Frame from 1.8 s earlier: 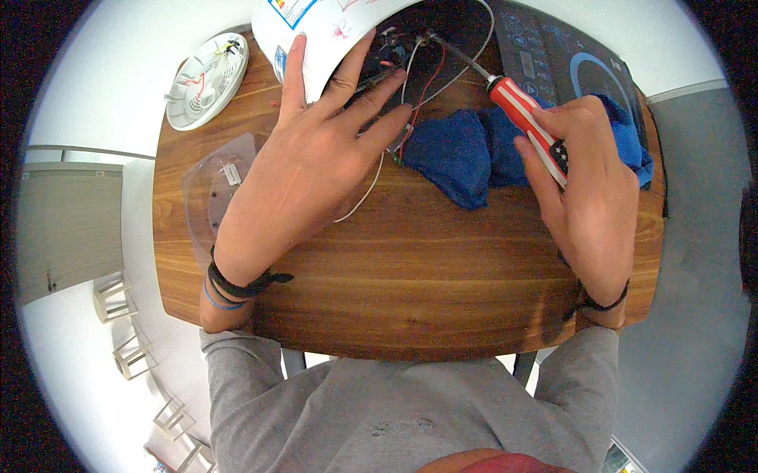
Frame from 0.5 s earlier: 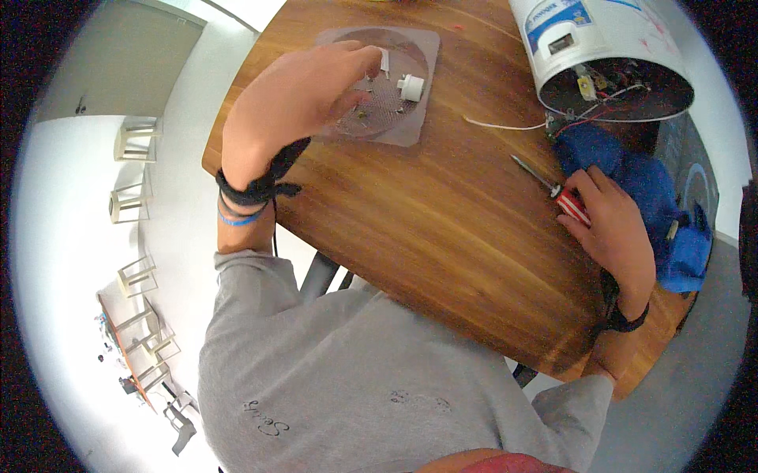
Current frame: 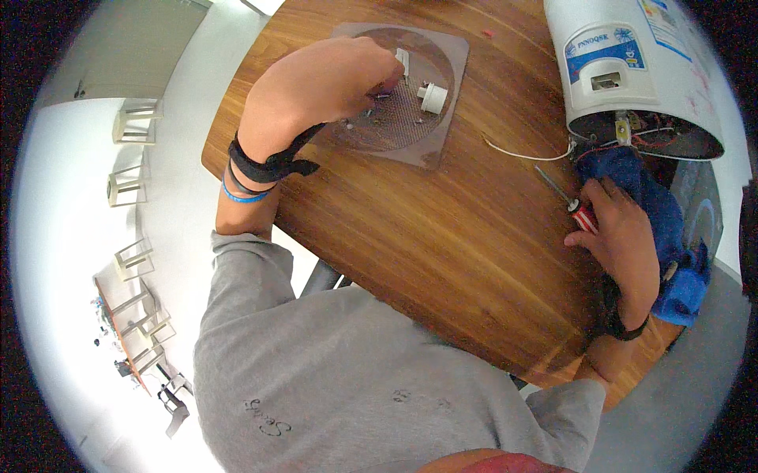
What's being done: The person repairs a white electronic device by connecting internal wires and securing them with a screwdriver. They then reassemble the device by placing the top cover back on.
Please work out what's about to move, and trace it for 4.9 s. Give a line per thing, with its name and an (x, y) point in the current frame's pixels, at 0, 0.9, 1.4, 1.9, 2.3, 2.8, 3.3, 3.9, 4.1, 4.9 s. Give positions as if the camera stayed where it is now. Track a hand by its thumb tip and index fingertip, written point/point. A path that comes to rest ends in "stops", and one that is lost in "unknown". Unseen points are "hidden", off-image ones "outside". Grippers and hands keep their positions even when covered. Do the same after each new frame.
white wire with metal thermostat: (539, 157) (539, 157) (539, 157) (539, 157) (539, 157) (539, 157) (555, 177) (570, 196) (565, 190) (578, 195)
left hand: (370, 96)/(383, 83) (407, 91)/(425, 77) (420, 83)/(432, 85) (413, 85)/(406, 74) (471, 108)/(456, 91) (532, 191)/(526, 178) (474, 175)/(481, 166) (467, 177)/(483, 164) (465, 177)/(481, 165) (450, 223)/(455, 208)
right hand: (573, 239)/(587, 200) (573, 240)/(585, 203) (572, 241)/(586, 207) (570, 240)/(587, 206) (568, 230)/(583, 202) (570, 214)/(573, 182) (567, 203)/(565, 173) (582, 207)/(589, 179) (585, 210)/(588, 181) (588, 232)/(599, 211)

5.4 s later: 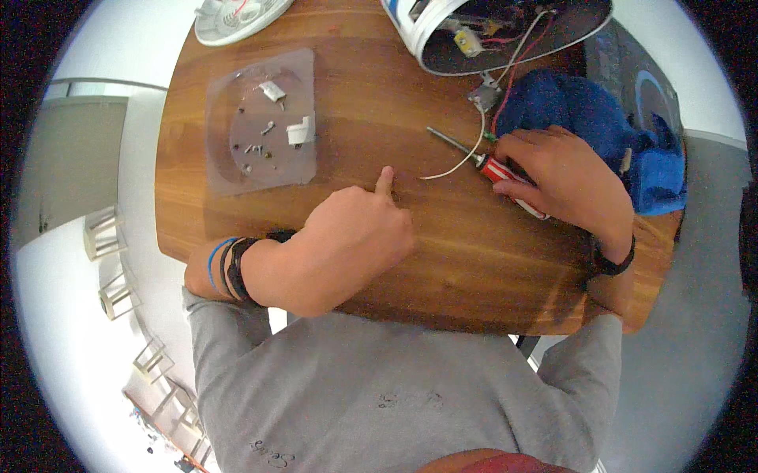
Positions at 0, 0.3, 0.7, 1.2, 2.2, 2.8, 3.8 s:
left hand: (372, 234)/(374, 217) (370, 228)/(373, 214) (371, 218)/(377, 204) (364, 217)/(375, 199) (360, 212)/(380, 191) (371, 202)/(393, 180) (450, 149)/(435, 127)
right hand: (502, 186)/(510, 162) (498, 143)/(503, 121) (515, 75)/(513, 42) (517, 84)/(514, 69) (490, 127)/(488, 113) (540, 163)/(536, 114) (479, 168)/(482, 154)

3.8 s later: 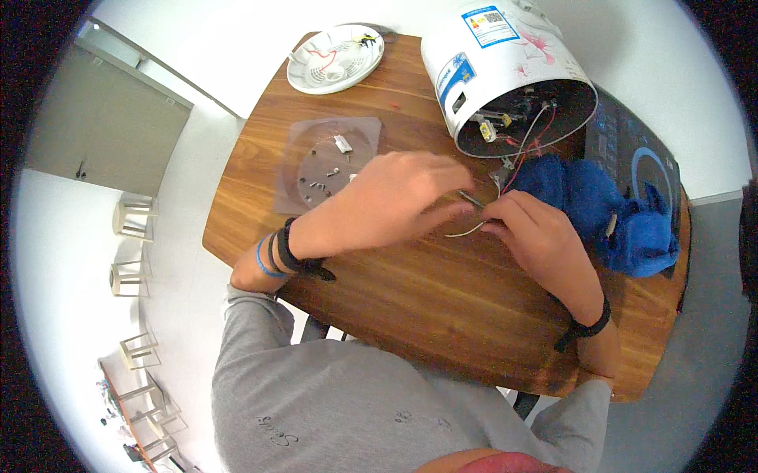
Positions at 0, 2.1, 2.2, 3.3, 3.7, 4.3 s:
white wire with metal thermostat: (493, 203) (503, 195) (504, 196) (484, 181) (484, 181) (499, 192)
short red wire: (327, 56) (390, 75) (390, 76) (468, 137) (441, 212) (462, 184)
round white vented cover: (336, 59) (356, 81) (357, 82) (341, 72) stops
left hand: (469, 209)/(460, 192) (388, 103)/(374, 96) (389, 104)/(374, 99) (411, 169)/(436, 155) (403, 219)/(411, 210) (405, 197)/(424, 183)
right hand: (491, 230)/(493, 217) (491, 234)/(496, 225) (491, 235)/(496, 225) (522, 187)/(520, 174) (498, 216)/(472, 185) (504, 201)/(499, 182)

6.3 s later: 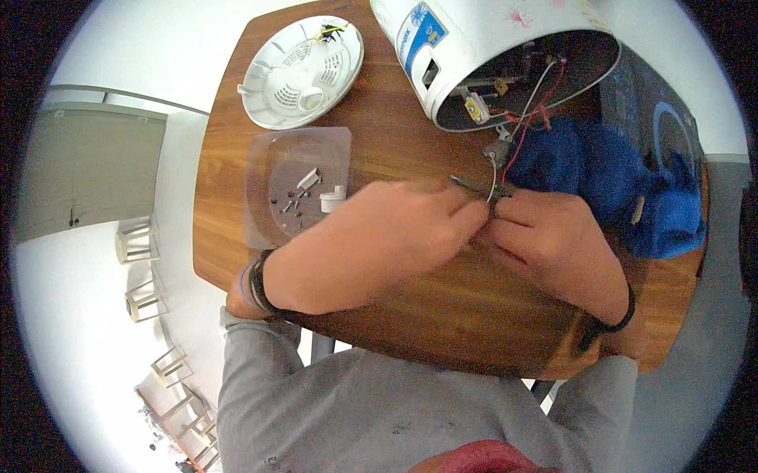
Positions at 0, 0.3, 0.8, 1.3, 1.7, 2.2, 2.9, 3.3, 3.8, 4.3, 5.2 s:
white wire with metal thermostat: (493, 189) (492, 187) (494, 198) (510, 169) (511, 170) (515, 174) (517, 178) (529, 179) (534, 163) (537, 158) (532, 167)
short red wire: (429, 266) (425, 290) (425, 248) (423, 194) (421, 151) (426, 155) (404, 220) (404, 220) (404, 220) (404, 220) hidden
short blue wire: hidden outside outside outside outside outside outside outside outside outside (521, 224)
left hand: (438, 241)/(464, 216) (428, 250)/(447, 232) (418, 234)/(437, 219) (427, 207)/(437, 189) (433, 208)/(440, 194) (432, 220)/(446, 206) (404, 155)/(402, 130) (366, 128)/(356, 115) (382, 36)/(366, 29) (373, 32)/(361, 40) (439, 222)/(473, 185)
right hand: (498, 245)/(506, 235) (496, 253)/(500, 240) (492, 252)/(476, 242) (503, 203)/(504, 188) (501, 211)/(501, 198) (501, 226)/(500, 212) (504, 234)/(505, 220) (521, 223)/(523, 211) (528, 211)/(523, 195) (530, 208)/(528, 193) (531, 207)/(533, 190)

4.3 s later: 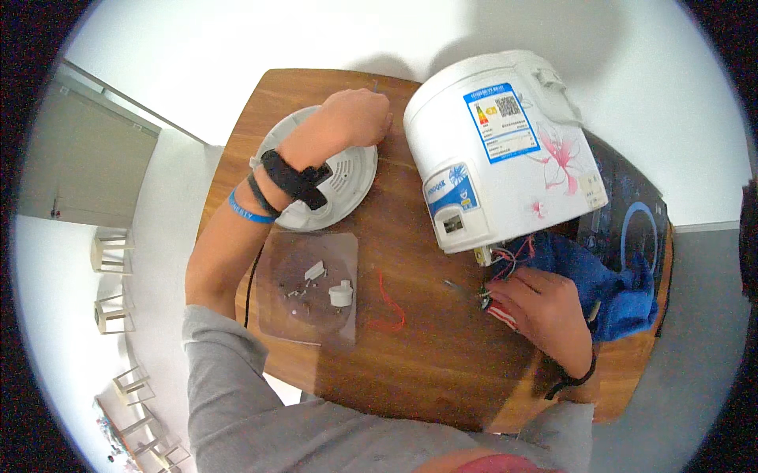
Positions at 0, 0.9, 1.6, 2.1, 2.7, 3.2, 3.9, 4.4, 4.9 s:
white wire with metal thermostat: (509, 265) (504, 277) (489, 278) (490, 279) (487, 303) (489, 296) (495, 290) stops
short blue wire: (374, 85) (489, 348) (480, 309) (488, 318) (487, 335) (477, 326) (479, 333) stops
left hand: (381, 120)/(368, 124) (430, 330)/(458, 306) (426, 309)/(457, 283) (437, 320)/(466, 299) (455, 338)/(470, 313) (443, 320)/(445, 309) (449, 325)/(448, 312) stops
right hand: (499, 304)/(498, 293) (499, 307)/(502, 295) (483, 304)/(490, 291) (481, 303)/(488, 292) (488, 335)/(486, 316) (498, 319)/(483, 294) (488, 319)/(492, 306) (489, 319)/(495, 312) (492, 323)/(493, 315)

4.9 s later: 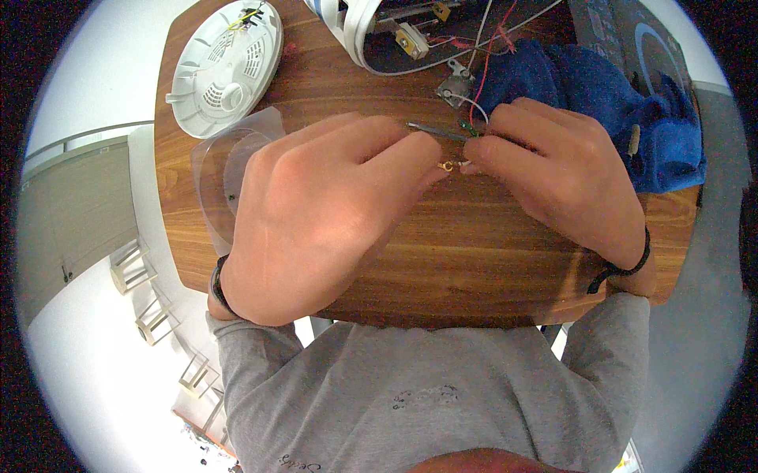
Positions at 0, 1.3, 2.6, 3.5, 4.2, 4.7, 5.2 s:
short blue wire: (444, 166) hidden (453, 145) (451, 149) hidden hidden hidden
left hand: (420, 181)/(411, 161) (417, 172)/(432, 139) (424, 156)/(437, 133) (413, 172)/(427, 143) (424, 166)/(431, 148) (424, 172)/(438, 144) (424, 174)/(437, 147)
right hand: (491, 168)/(487, 154) (482, 164)/(471, 134) (484, 164)/(478, 138) (490, 176)/(478, 147) (489, 176)/(478, 146) (486, 179)/(482, 152) (488, 180)/(481, 153)

